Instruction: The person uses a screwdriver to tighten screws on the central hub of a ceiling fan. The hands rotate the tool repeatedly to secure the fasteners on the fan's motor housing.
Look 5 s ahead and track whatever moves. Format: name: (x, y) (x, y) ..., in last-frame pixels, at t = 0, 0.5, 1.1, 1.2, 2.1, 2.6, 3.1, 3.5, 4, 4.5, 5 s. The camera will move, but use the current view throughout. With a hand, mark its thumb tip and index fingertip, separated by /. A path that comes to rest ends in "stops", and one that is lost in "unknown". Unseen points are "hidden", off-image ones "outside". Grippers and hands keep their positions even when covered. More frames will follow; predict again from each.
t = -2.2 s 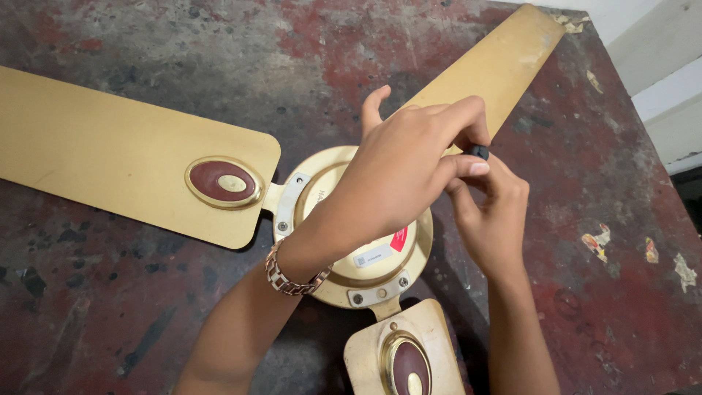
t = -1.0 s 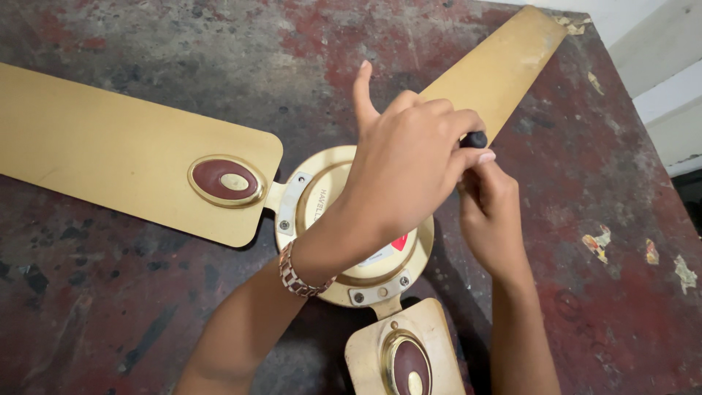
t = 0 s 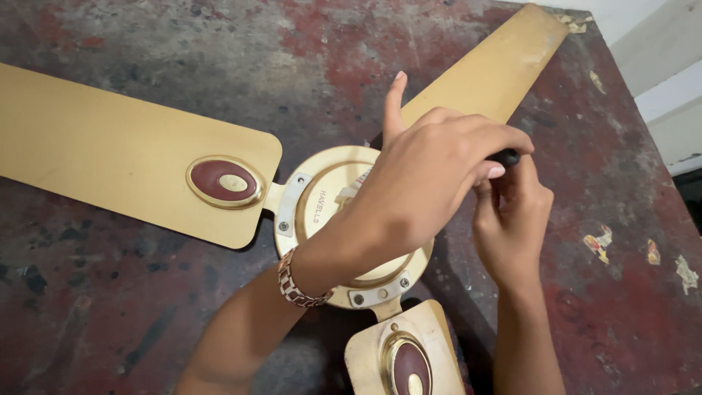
black-handled screwdriver: (501, 159) (491, 165) (491, 171) (490, 172) (484, 174) (492, 179) (481, 169) (488, 176) (491, 169) (485, 170) (500, 170)
left hand: (494, 164)/(521, 146) (494, 175)/(496, 150) (491, 177)/(503, 142) (493, 180)/(504, 144) (489, 188)/(506, 135) (486, 186)/(515, 146) (489, 186)/(478, 161) (487, 187)/(494, 173) (484, 168)/(505, 169) (486, 176)/(494, 164) (491, 170)/(507, 157)
right hand: (483, 169)/(493, 150) (479, 192)/(472, 180) (480, 180)/(489, 155) (484, 183)/(489, 160) (485, 190)/(486, 170) (486, 181)/(489, 172) (463, 179)/(474, 156) (469, 182)/(472, 171) (464, 172)/(478, 147) (474, 188)/(484, 172) (467, 167)/(488, 157)

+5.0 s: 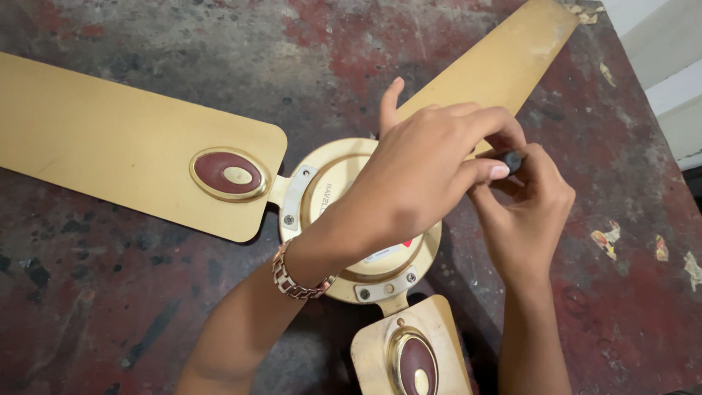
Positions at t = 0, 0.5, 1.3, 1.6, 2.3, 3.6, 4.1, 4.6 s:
left hand: (496, 164)/(513, 150) (518, 201)/(510, 186) (497, 174)/(503, 130) (528, 191)/(515, 137) (491, 179)/(519, 158) (498, 186)/(516, 143) (494, 183)/(524, 141) (491, 184)/(515, 156)
right hand: (471, 160)/(492, 150) (462, 165)/(479, 163) (466, 169)/(486, 157) (473, 161)/(486, 142) (477, 165)/(487, 150) (470, 175)/(473, 152) (475, 159)/(485, 148) (459, 157)/(484, 141)

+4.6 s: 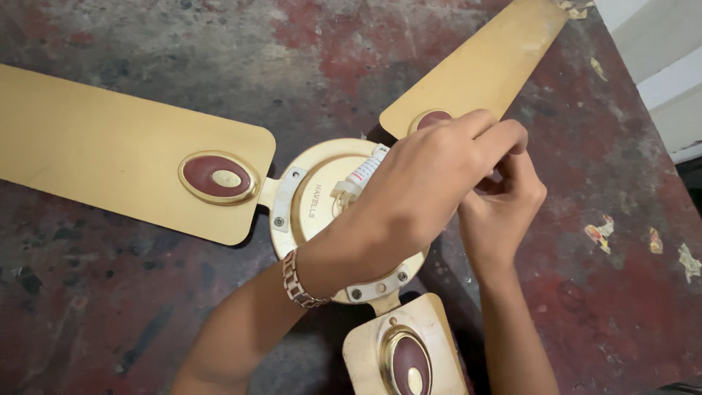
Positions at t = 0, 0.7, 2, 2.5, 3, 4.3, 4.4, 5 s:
black-handled screwdriver: hidden hidden (489, 158) hidden hidden hidden hidden (476, 122)
left hand: (483, 184)/(507, 156) (478, 181)/(498, 148) (494, 168)/(492, 138) (474, 173)/(496, 145) (482, 201)/(490, 167) (474, 167)/(518, 116) (480, 169)/(519, 123) (454, 132)/(486, 93)
right hand: (453, 157)/(478, 141) (459, 159)/(475, 144) (452, 180)/(442, 183) (447, 160)/(459, 160) (452, 172)/(455, 171) (455, 163)/(467, 160) (464, 159)/(475, 161) (448, 138)/(442, 128)

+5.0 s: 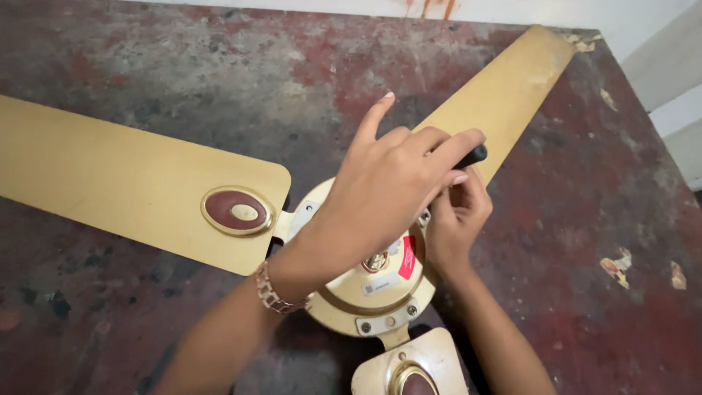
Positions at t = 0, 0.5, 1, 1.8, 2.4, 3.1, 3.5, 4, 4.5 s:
black-handled screwdriver: (467, 158) (458, 162) (456, 164) (435, 160) (436, 163) (431, 161) (435, 162) (440, 164) (446, 167)
left hand: (444, 170)/(473, 134) (406, 174)/(464, 133) (408, 172)/(452, 132) (438, 167)/(448, 142) (437, 169)/(449, 150) (430, 174)/(448, 139) (428, 169)/(438, 142) (427, 165)/(442, 145) (437, 184)/(468, 143)
right hand: (444, 172)/(438, 162) (435, 172)/(434, 168) (431, 177)/(432, 169) (415, 173)/(429, 168) (411, 183)/(424, 160) (403, 188)/(405, 172) (421, 175)/(437, 156) (428, 194)/(446, 165) (447, 181)/(461, 166)

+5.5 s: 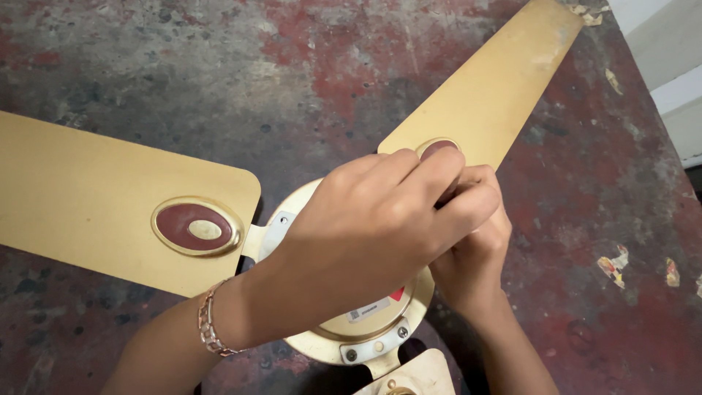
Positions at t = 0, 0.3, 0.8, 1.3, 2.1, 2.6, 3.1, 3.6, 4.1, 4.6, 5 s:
black-handled screwdriver: (443, 201) (448, 202) (445, 212) (438, 203) (425, 187) (459, 206) (443, 213) (468, 203) (443, 193) (449, 194) (432, 164)
left hand: (432, 221)/(472, 193) (445, 213)/(473, 194) (422, 247)/(467, 208) (468, 234)/(465, 176) (437, 204)/(466, 172) (474, 231)/(470, 181) (437, 207)/(462, 175) (463, 211)/(460, 175) (470, 206)/(443, 177) (481, 213)/(438, 182) (476, 150)/(433, 143)
right hand: (419, 204)/(433, 190) (415, 209)/(442, 183) (416, 217)/(434, 194) (432, 199)/(445, 182) (419, 216)/(427, 190) (427, 217)/(435, 198) (435, 198)/(436, 184) (428, 199)/(443, 184) (434, 199)/(433, 190) (432, 199)/(437, 181) (433, 171)/(434, 144)

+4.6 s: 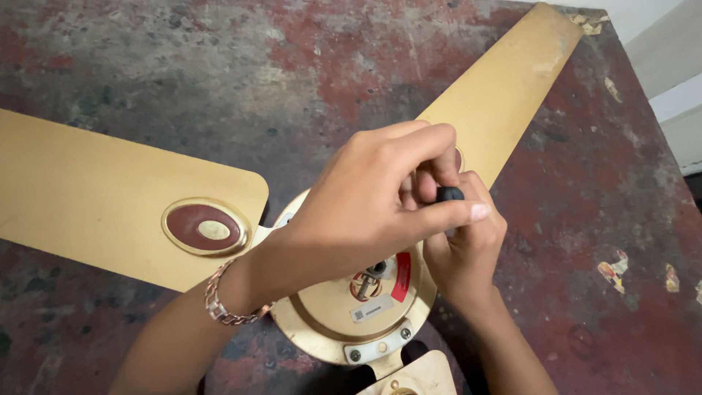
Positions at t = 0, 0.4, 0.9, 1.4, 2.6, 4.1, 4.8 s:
black-handled screwdriver: (446, 196) (429, 167) (408, 149) (409, 154) (444, 187) (431, 194) hidden
left hand: (477, 215)/(434, 185) (470, 153)/(429, 146) (426, 112)/(406, 119) (439, 123)/(451, 110) (430, 206)/(428, 186) (439, 228)/(439, 183) (414, 225)/(459, 175)
right hand: (430, 201)/(435, 184) (431, 174)/(432, 147) (408, 157)/(412, 146) (404, 164)/(413, 153) (424, 199)/(426, 185) (424, 197)/(425, 169) (409, 194)/(410, 182)

